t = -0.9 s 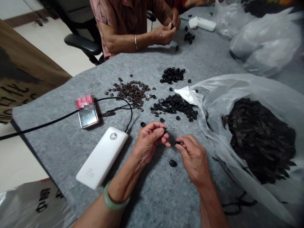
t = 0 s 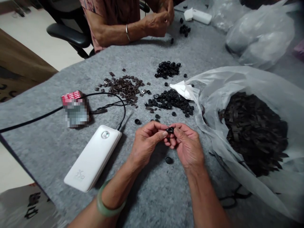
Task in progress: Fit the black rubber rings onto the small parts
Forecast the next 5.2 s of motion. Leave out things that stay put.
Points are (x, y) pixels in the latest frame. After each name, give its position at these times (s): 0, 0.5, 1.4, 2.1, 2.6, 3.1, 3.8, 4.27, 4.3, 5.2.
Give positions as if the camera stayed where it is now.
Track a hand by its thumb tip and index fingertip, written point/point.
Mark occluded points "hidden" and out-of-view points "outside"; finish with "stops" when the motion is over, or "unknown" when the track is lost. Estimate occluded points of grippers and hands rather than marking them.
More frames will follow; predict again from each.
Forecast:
black round ring cap: (171, 130) (171, 132) (170, 133) (168, 135) (165, 132) (166, 133) (167, 132) stops
left hand: (170, 132)/(168, 130) (170, 132)/(166, 131) (173, 134)/(170, 134) (171, 138)/(174, 131) (168, 135)/(168, 130) (169, 137)/(166, 134) (170, 136)/(167, 134) (174, 140)/(173, 132) (174, 139)/(173, 132) (173, 137)/(176, 132)
right hand: (173, 128)/(170, 128) (172, 130)/(169, 130) (172, 130)/(170, 131) (171, 132)/(170, 136) (166, 136)/(166, 133) (168, 137)/(166, 134) (170, 135)/(163, 135) (173, 133)/(167, 137) (173, 133)/(167, 137) (172, 132)/(167, 133)

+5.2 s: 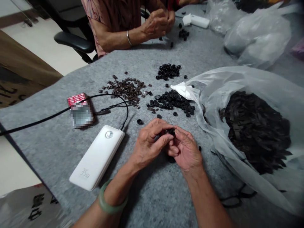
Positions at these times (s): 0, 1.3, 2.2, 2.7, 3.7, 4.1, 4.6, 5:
black round ring cap: (171, 132) hidden (169, 133) (169, 135) (171, 135) (173, 139) (173, 133) (174, 130)
left hand: (175, 135)/(178, 130) (173, 136)/(175, 137) (168, 127)/(166, 132) (169, 129)/(164, 134) (175, 135)/(170, 136) (176, 137)/(172, 138) (173, 131)/(171, 133) (171, 130)/(173, 127)
right hand: (174, 130)/(169, 132) (171, 133)/(176, 141) (167, 135)/(168, 133) (165, 137)/(168, 138) (169, 135)/(173, 142) (169, 139)/(173, 145) (171, 133)/(174, 140) (170, 133)/(171, 139)

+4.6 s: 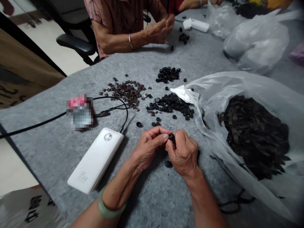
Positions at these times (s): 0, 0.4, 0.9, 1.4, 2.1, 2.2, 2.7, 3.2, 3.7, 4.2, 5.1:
black round ring cap: (171, 137) (173, 134) (168, 134) (169, 135) (170, 135) (170, 136) (169, 134) (169, 135) (159, 128) (162, 132) hidden
black round assembled piece: (168, 164) (168, 164) (168, 164) (168, 164) (168, 164) (168, 164) (168, 164) (168, 164) (168, 164) (169, 152) (167, 168)
left hand: (172, 135)/(170, 136) (170, 134)/(172, 131) (170, 138)/(168, 135) (169, 137)/(170, 135) (172, 138)/(172, 135) (171, 138)/(172, 135) (170, 136)/(170, 134) (173, 137)/(176, 134) (164, 132)/(162, 125) (166, 136)/(165, 131) (161, 162)/(164, 164)
right hand: (170, 137)/(173, 143) (169, 137)/(170, 142) (174, 132)/(171, 142) (172, 132)/(169, 143) (172, 135)/(167, 139) (172, 136)/(167, 138) (172, 135)/(169, 135) (171, 133)/(170, 137) (170, 140)/(172, 146) (169, 153)/(169, 152) (174, 166)/(170, 165)

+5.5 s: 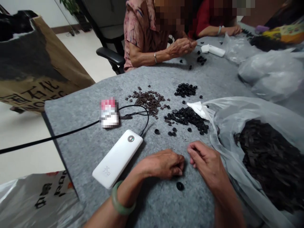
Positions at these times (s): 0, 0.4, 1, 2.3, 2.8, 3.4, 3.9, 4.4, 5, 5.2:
black round ring cap: (157, 132) (156, 130) (177, 128) (170, 134) (169, 133) hidden hidden (162, 133) (176, 139) (177, 140)
left hand: (179, 174)/(179, 175) (177, 174)/(177, 178) (178, 135)/(173, 140) (172, 130)/(166, 133) (171, 129)/(165, 132) (170, 126)/(167, 134) (165, 125)/(164, 131) (162, 129)/(161, 132) (180, 134)/(179, 137) (181, 135)/(181, 139)
right hand: (189, 148)/(189, 155) (160, 132)/(156, 132) (176, 130)/(174, 126) (190, 127)/(187, 127) (188, 128)/(185, 128) (185, 129)/(183, 128) (187, 115)/(187, 115) (193, 134)/(190, 134) (184, 135)/(182, 137) (188, 133)/(185, 135)

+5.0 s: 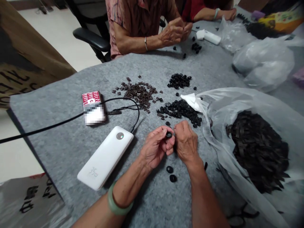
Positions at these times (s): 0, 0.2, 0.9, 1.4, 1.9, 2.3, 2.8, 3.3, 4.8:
black round ring cap: (169, 135) (170, 136) (173, 140) (175, 144) stops
small black insert part: (162, 130) (162, 130) (162, 130) (166, 128) (171, 124) (172, 130) (172, 130) (173, 131) (175, 133)
left hand: (172, 130)/(172, 133) (174, 131)/(173, 134) (180, 141)/(181, 142) (166, 128)/(170, 127) (173, 126)/(172, 125) (175, 131)/(171, 128) (176, 132)/(172, 130) (178, 134)/(177, 128) (179, 134)/(175, 133)
right hand: (177, 129)/(175, 131) (181, 127)/(178, 129) (188, 126)/(186, 125) (188, 126)/(186, 126) (187, 126)/(185, 127) (182, 130)/(181, 132) (181, 129)/(179, 130) (181, 130)/(179, 132) (181, 128)/(177, 137)

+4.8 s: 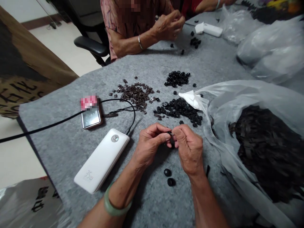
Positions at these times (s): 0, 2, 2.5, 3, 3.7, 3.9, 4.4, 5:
black round ring cap: (172, 146) (172, 146) (172, 146) (172, 146) (172, 144) (172, 143) (180, 137) (175, 132)
small black insert part: (170, 134) (173, 128) (172, 130) (162, 124) (153, 120) (155, 121) (158, 123) (160, 125)
left hand: (173, 135)/(169, 134) (173, 132)/(166, 131) (177, 134)/(169, 133) (166, 126)/(160, 125) (155, 122)/(153, 120) (157, 123)/(154, 121) (161, 125)/(157, 123) (164, 126)/(160, 125)

